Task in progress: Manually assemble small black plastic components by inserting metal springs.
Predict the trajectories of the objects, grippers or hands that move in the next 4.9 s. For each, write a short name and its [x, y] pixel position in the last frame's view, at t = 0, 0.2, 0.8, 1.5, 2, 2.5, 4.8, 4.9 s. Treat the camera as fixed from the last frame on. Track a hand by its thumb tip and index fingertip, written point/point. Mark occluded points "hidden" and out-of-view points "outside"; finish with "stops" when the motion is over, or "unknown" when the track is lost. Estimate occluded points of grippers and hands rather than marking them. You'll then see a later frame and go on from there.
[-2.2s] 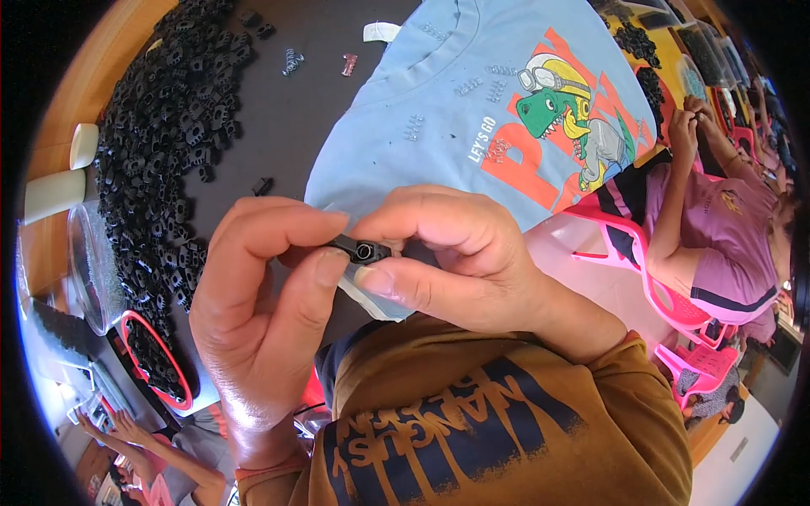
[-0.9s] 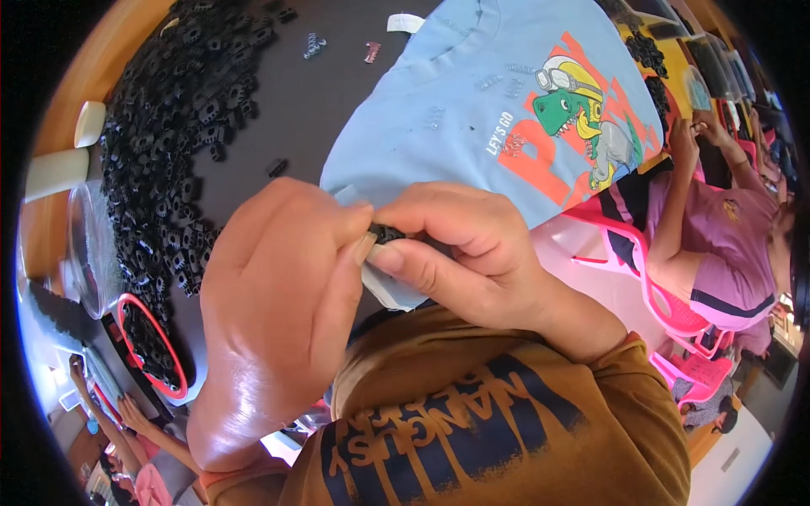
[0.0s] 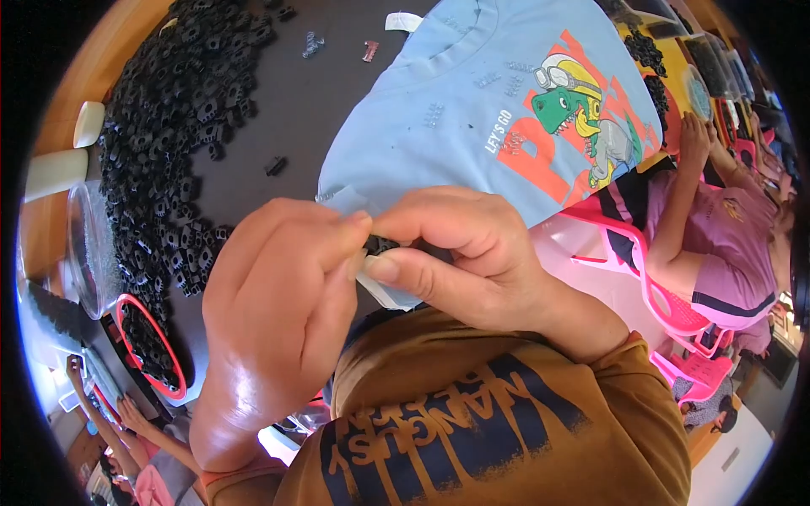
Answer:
black plastic cord-lock housing: [382, 245] [382, 248] [381, 238] [394, 218] [404, 188] hidden hidden hidden
left hand: [336, 264]/[359, 231] [357, 271]/[366, 223] [377, 247]/[367, 211] [398, 228]/[384, 176] [385, 204]/[382, 151] [458, 183]/[449, 110] [329, 257]/[331, 222] [346, 228]/[357, 185]
right hand: [380, 269]/[377, 257] [380, 271]/[375, 262] [382, 264]/[368, 245] [417, 229]/[373, 221] [437, 184]/[380, 199] [502, 139]/[455, 131] [457, 241]/[441, 213] [455, 257]/[443, 233]

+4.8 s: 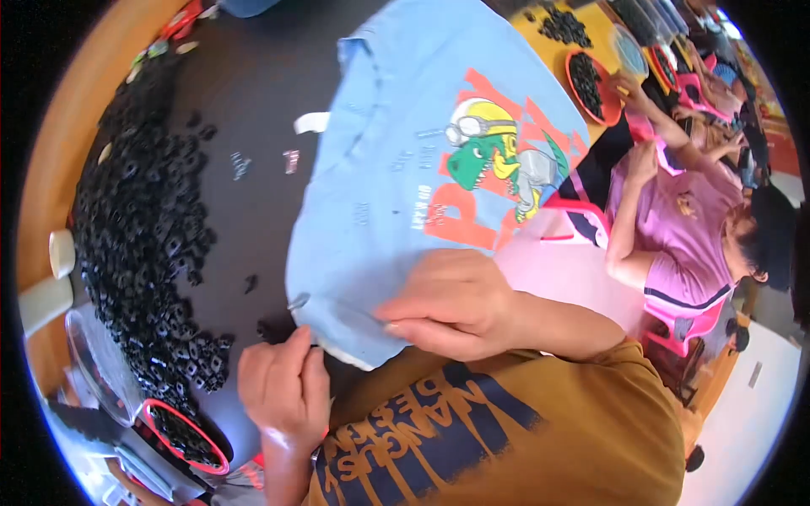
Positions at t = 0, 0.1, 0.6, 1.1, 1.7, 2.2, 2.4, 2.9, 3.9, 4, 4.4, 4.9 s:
small metal spring: hidden hidden hidden hidden hidden [293, 377] [292, 382] [294, 384] [275, 376] [280, 376] [305, 370] [301, 380]
black plastic cord-lock housing: hidden hidden hidden hidden hidden hidden hidden hidden [294, 350] [297, 356] [307, 364] [293, 368]
left hand: [312, 347]/[306, 326] [318, 329]/[315, 302] [392, 208]/[401, 133] [309, 242]/[316, 206] [325, 134]/[320, 122] [297, 379]/[284, 374] [297, 383]/[282, 379] [298, 386]/[285, 382] [271, 391]/[254, 364] [279, 391]/[262, 369] [301, 382]/[289, 369] [297, 391]/[287, 380]
right hand: [400, 322]/[382, 309] [403, 329]/[388, 319] [406, 339]/[397, 323] [401, 337]/[388, 326] [399, 323]/[388, 318] [232, 252]/[211, 244] [207, 219]/[188, 219] [222, 253]/[208, 250] [326, 357]/[285, 344] [330, 364]/[290, 351] [330, 373]/[294, 364] [309, 379]/[286, 353]

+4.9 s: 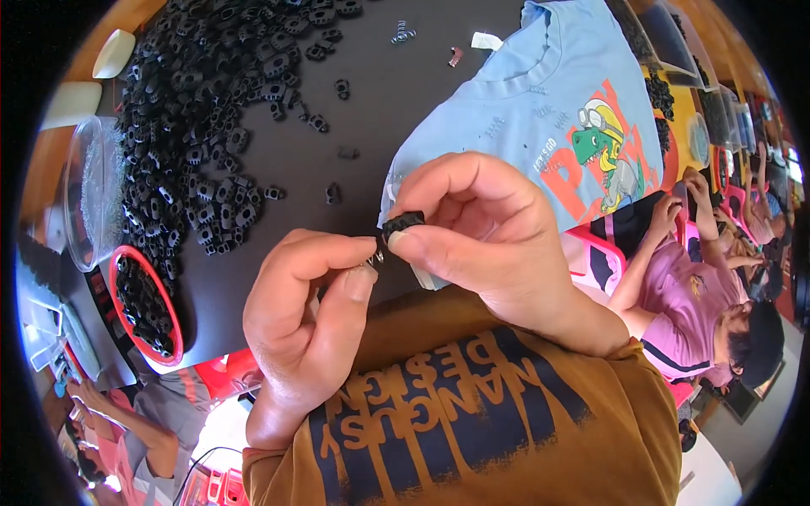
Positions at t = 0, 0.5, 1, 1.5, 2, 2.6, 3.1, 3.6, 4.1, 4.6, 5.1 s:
small metal spring: [375, 258] [374, 262] [388, 263] [398, 234] [406, 206] [409, 208] [412, 206] hidden hidden hidden hidden
black plastic cord-lock housing: [402, 225] [403, 253] [408, 261] [408, 234] [415, 207] [417, 209] [420, 207] [416, 216] [413, 229] stops
black plastic cord-lock plunger: hidden hidden hidden hidden hidden [362, 120] [370, 131] [399, 213] [394, 221] [394, 228] [399, 222]
left hand: [357, 273]/[360, 249] [358, 278]/[362, 250] [369, 271]/[381, 238] [367, 238]/[358, 200] [345, 94]/[346, 78] [316, 114]/[324, 98] [358, 140]/[357, 123] [382, 227]/[379, 210] [379, 232]/[378, 222] [381, 238]/[379, 222] [382, 230]/[387, 219]
right hand: [413, 248]/[408, 201] [403, 273]/[380, 205] [408, 270]/[384, 213] [408, 254]/[397, 194] [414, 229]/[419, 191] [421, 237]/[413, 193] [416, 228]/[423, 195] [422, 238]/[413, 203] [416, 246]/[412, 224] [414, 246]/[415, 228] [415, 247]/[419, 227]

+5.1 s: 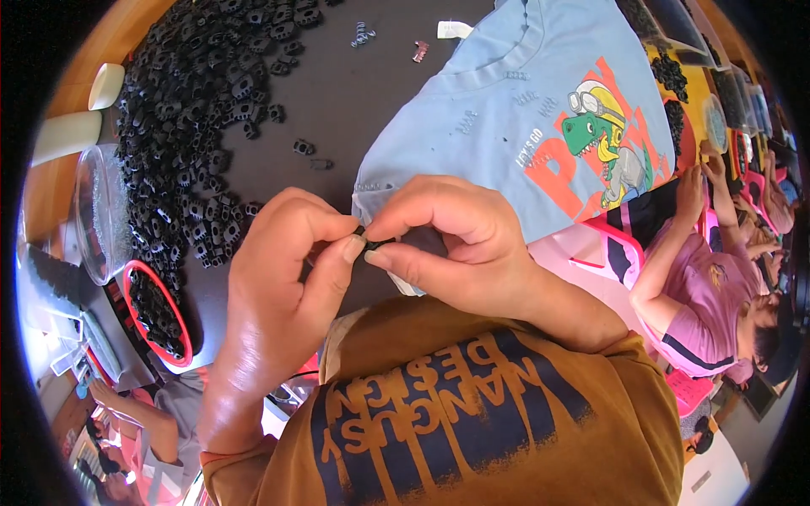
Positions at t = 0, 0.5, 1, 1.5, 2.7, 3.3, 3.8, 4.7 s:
black plastic cord-lock housing: [376, 244] [384, 241] [375, 242] [384, 277] [360, 347] [363, 375] [363, 355] [363, 348]
black plastic cord-lock plunger: [361, 234] [364, 235] [364, 240] [360, 281] [334, 343] [332, 378] [350, 353] hidden
left hand: [346, 243]/[347, 232] [349, 246]/[352, 225] [349, 253]/[352, 234] [341, 293]/[354, 264] [318, 345]/[326, 328] [317, 380]/[326, 360] [333, 347]/[342, 339] [372, 332]/[344, 318]
right hand: [382, 258]/[382, 238] [382, 259]/[383, 231] [389, 264]/[393, 250] [393, 302]/[376, 259] [364, 367]/[354, 341] [375, 394]/[359, 366] [367, 368]/[360, 348] [374, 357]/[362, 344]

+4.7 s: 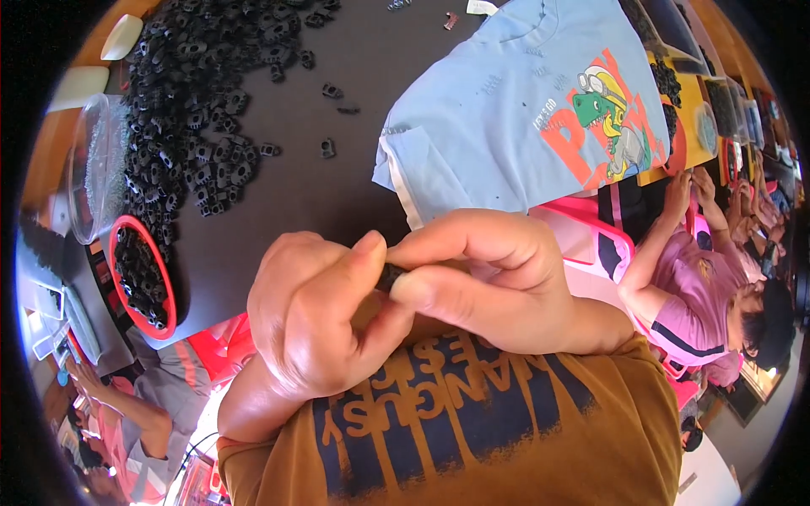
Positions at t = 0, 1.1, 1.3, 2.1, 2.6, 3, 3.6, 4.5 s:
left hand: [393, 275]/[378, 237] [342, 235]/[331, 209] [349, 240]/[341, 212] [344, 227]/[341, 208] [332, 209]/[326, 198] [332, 222]/[327, 214] [340, 236]/[330, 228] [347, 246]/[342, 231]
right hand: [407, 287]/[392, 274] [97, 109]/[111, 103] outside [619, 18]/outside [591, 421]/[575, 381] [587, 463]/[591, 435] [433, 308]/[445, 257] [417, 188]/[441, 124]

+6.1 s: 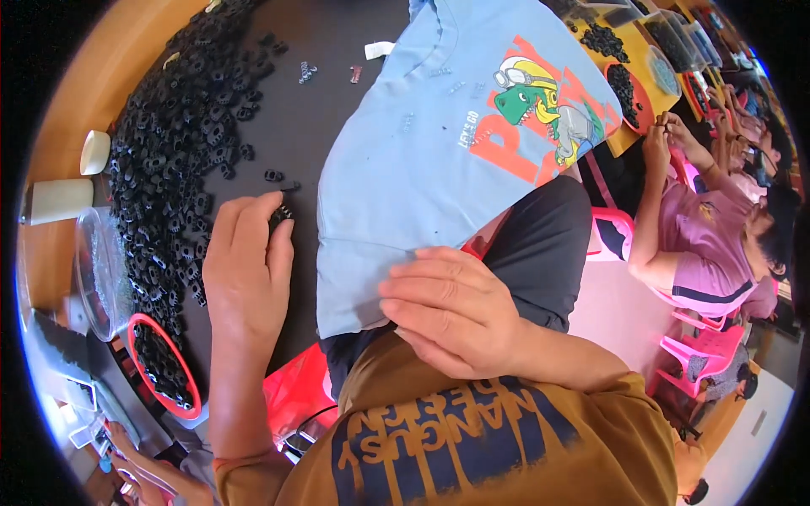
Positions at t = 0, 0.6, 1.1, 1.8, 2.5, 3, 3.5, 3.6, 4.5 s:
black plastic cord-lock plunger: [276, 218] [270, 227] [279, 259] [360, 213] [370, 199] [389, 193] [408, 163] [429, 157] hidden
black plastic cord-lock housing: hidden hidden hidden hidden hidden hidden [221, 260] [224, 262] [377, 226]
left hand: [280, 229]/[277, 202] [264, 243]/[247, 199] [271, 266]/[240, 221] [300, 231]/[310, 205] [202, 183]/[203, 171] [188, 295]/[180, 282] [223, 271]/[212, 256] [223, 274]/[215, 261] [355, 244]/[355, 228]
right hand: [409, 325]/[390, 304] [300, 230]/[275, 205] [296, 281]/[277, 255] [367, 223]/[368, 207] [370, 219]/[351, 189] [384, 210]/[370, 186] [415, 164]/[391, 153] [445, 142]/[412, 147] [387, 245]/[374, 239]

